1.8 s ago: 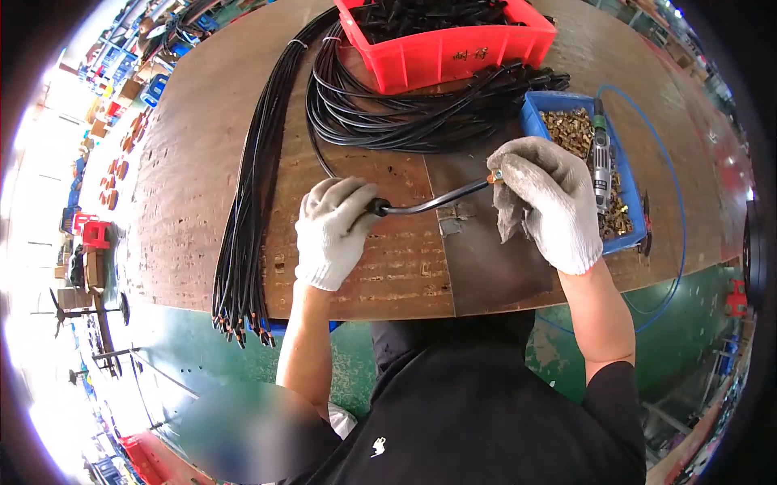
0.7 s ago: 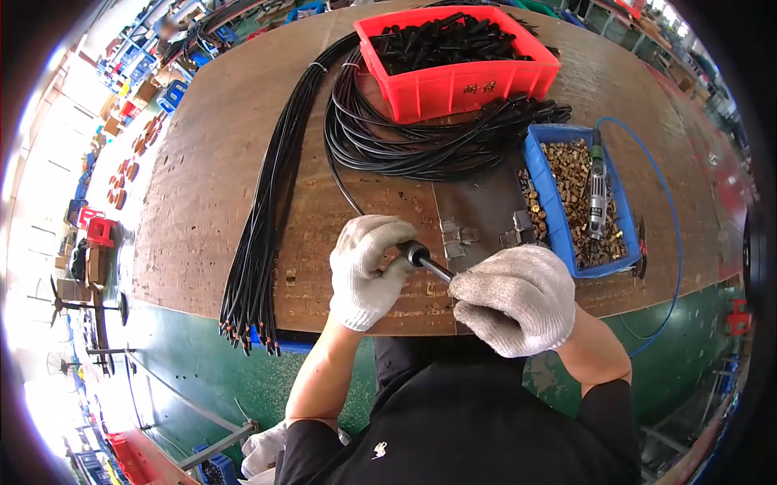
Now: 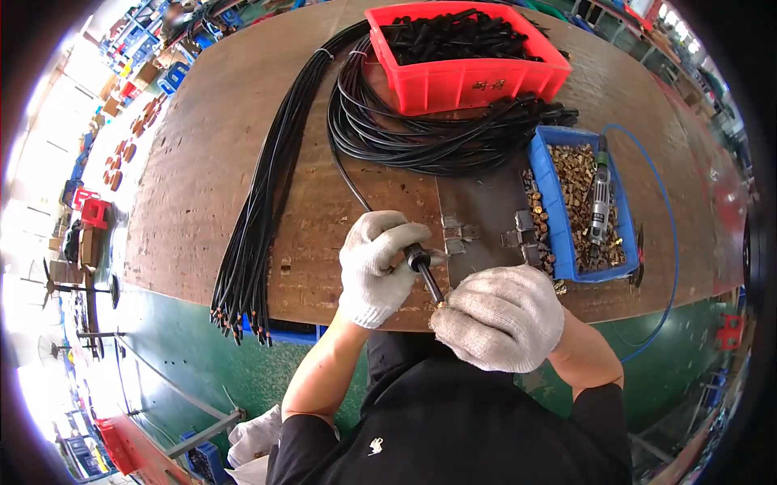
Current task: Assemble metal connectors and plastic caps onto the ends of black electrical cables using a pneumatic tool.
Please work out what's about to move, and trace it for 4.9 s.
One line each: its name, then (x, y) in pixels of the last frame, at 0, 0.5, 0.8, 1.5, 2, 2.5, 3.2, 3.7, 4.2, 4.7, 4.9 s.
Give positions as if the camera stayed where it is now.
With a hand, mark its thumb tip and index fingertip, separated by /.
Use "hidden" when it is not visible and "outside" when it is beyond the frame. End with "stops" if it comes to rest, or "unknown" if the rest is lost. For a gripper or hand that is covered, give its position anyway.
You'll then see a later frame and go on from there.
black cable with brass connector: (363, 204) (369, 213) (371, 213) (367, 215) (344, 221) (356, 221) (355, 222) (351, 225) (361, 230) (352, 233) (344, 237)
black plastic cap: (415, 256) (417, 254) (413, 254) (412, 256) (416, 260) (431, 252) (421, 271) (411, 267) (438, 271) (447, 261) (449, 260)
left hand: (433, 259)/(421, 232) (406, 258)/(425, 229) (412, 258)/(425, 228) (416, 266)/(428, 236) (425, 275)/(420, 245) (435, 271)/(421, 214) (426, 287)/(413, 244) (416, 288)/(419, 251) (435, 291)/(438, 252) (433, 281)/(441, 244) (432, 279)/(444, 240)
right hand: (451, 330)/(438, 316) (459, 289)/(460, 268) (441, 297)/(438, 280) (412, 328)/(395, 317) (464, 309)/(455, 303) (530, 257)/(523, 246) (509, 308)/(522, 290) (460, 308)/(454, 290) (464, 286)/(469, 273) (478, 257)/(470, 256) (475, 254)/(469, 254)

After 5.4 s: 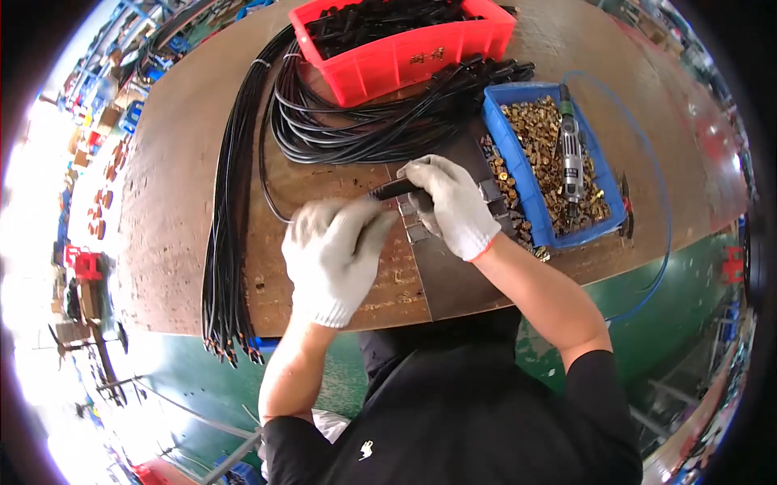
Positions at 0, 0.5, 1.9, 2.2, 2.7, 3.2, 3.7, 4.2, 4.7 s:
black cable with brass connector: (282, 217) (273, 150) (313, 208) (317, 201) (299, 186) (311, 117) (324, 176) (331, 204) (328, 199)
black plastic cap: (395, 189) (412, 160) (399, 232) (398, 235) (398, 209) (401, 197) (404, 185) (409, 234) (413, 250)
left hand: (375, 219)/(370, 205) (375, 114)/(395, 163) (347, 185)/(391, 195) (355, 187)/(401, 195) (299, 154)/(358, 164) (413, 119)/(412, 164) (335, 131)/(377, 151) (362, 189)/(401, 211) (354, 199)/(391, 217)
right hand: (412, 166)/(407, 181) (431, 135)/(416, 144) (402, 252)/(409, 211) (399, 257)/(405, 219) (415, 243)/(425, 209) (406, 265)/(406, 249) (421, 234)/(439, 202) (410, 253)/(423, 219) (409, 267)/(416, 232)

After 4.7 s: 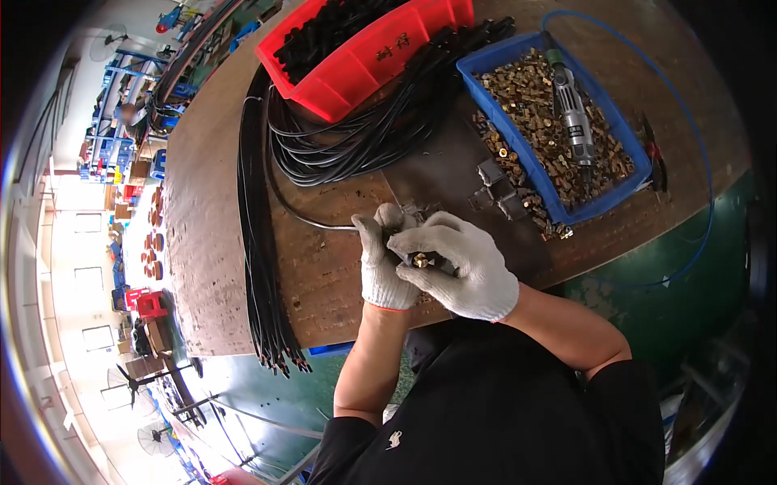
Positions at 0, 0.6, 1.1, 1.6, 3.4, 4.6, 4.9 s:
black cable with brass connector: (318, 226) (296, 243) (307, 252) (328, 170) hidden hidden hidden
black plastic cap: (410, 256) (413, 237) (413, 237) (455, 87) hidden hidden hidden
left hand: (348, 217)/(387, 225) (394, 240)/(370, 225) (414, 250)/(385, 235) (393, 235)/(392, 214) (274, 270)/(271, 258) (299, 245)/(279, 245) (289, 260)/(270, 255)
right hand: (406, 274)/(401, 242) (418, 256)/(414, 218) (421, 238)/(421, 214) (471, 107)/(463, 116) (419, 280)/(425, 265) (427, 278)/(427, 261) (429, 288)/(426, 272)

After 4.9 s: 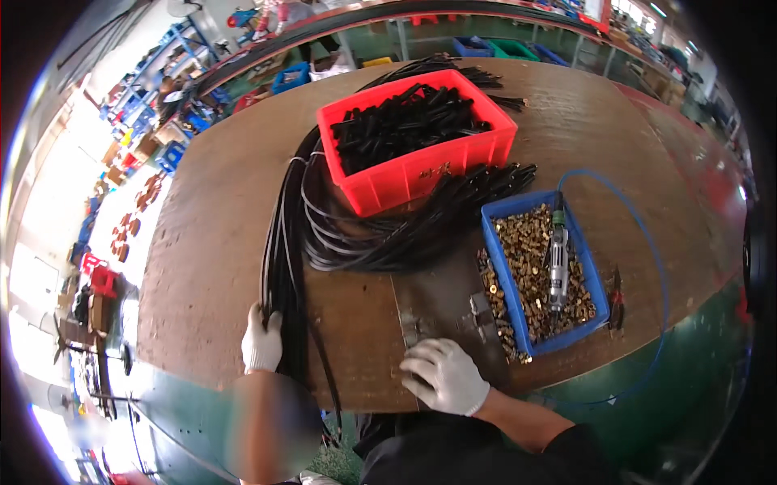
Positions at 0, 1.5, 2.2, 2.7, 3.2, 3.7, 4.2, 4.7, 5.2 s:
handful of black plastic caps: hidden hidden hidden hidden (365, 159) (392, 129) (387, 268) (367, 326) (353, 326)
left hand: (277, 316)/(258, 303) (336, 360)/(304, 340) (340, 367)/(309, 347) (339, 364)/(309, 345) (340, 366)/(309, 346) (341, 362)/(311, 342) (340, 350)/(309, 330) (346, 364)/(322, 353) (347, 375)/(311, 358)
right hand: (407, 381)/(409, 368) (427, 161)/(426, 135) (359, 169)/(351, 139) (361, 172)/(352, 147) (365, 172)/(358, 160) (379, 122)/(380, 118) (373, 264)/(375, 263) (367, 319)/(370, 307) (357, 347)/(361, 330)

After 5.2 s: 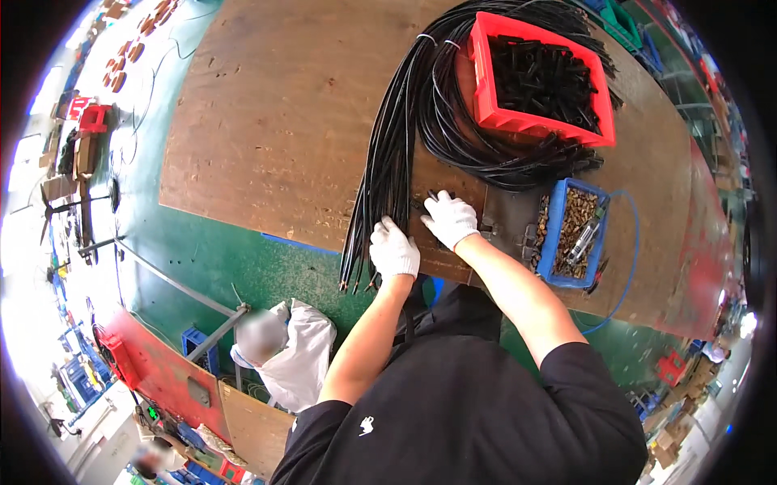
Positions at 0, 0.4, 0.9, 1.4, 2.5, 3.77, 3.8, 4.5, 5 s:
handful of black plastic caps: (429, 202) (431, 203) (453, 224) (448, 298) (453, 301) (426, 248) (425, 248) (450, 285) (460, 292)
left hand: (410, 239)/(384, 218) (409, 233)/(394, 232) (410, 233)/(412, 235) (419, 236)/(420, 238) (423, 233)/(423, 231) (411, 234)/(410, 235) (411, 234)/(410, 236) (416, 235)/(414, 234) (419, 232)/(420, 233)
right hand: (428, 221)/(433, 207) (430, 200)/(437, 190) (445, 226)/(449, 218) (440, 308)/(444, 293) (443, 310)/(449, 297) (411, 256)/(420, 251) (410, 259)/(421, 252) (442, 295)/(441, 284) (455, 303)/(456, 292)

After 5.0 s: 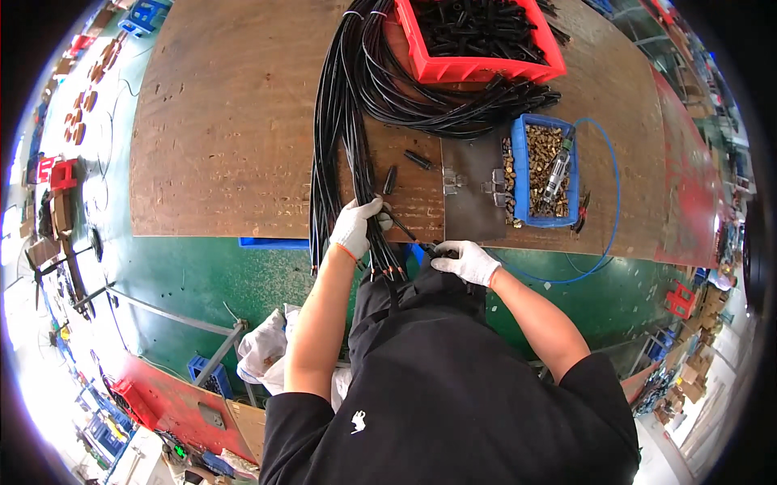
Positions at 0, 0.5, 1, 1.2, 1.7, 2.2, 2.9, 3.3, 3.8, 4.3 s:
handful of black plastic caps: (437, 253) (439, 251) (414, 236) (387, 213) (406, 211) (400, 213) (412, 244) (429, 266) (416, 261) (392, 211)
left hand: (379, 199)/(381, 200) (387, 201)/(388, 204) (386, 201)/(386, 201) (363, 195)/(370, 202) (361, 190)/(371, 198) (373, 199)/(372, 200) (371, 200)/(372, 201) (377, 205)/(374, 202) (380, 202)/(377, 199) (350, 199)/(360, 206)
right hand: (434, 265)/(434, 254) (429, 254)/(428, 245) (402, 239)/(401, 235) (378, 210)/(384, 211) (388, 191)/(372, 182) (377, 209)/(383, 216) (400, 250)/(401, 247) (423, 279)/(422, 261) (410, 274)/(413, 261) (366, 195)/(381, 198)

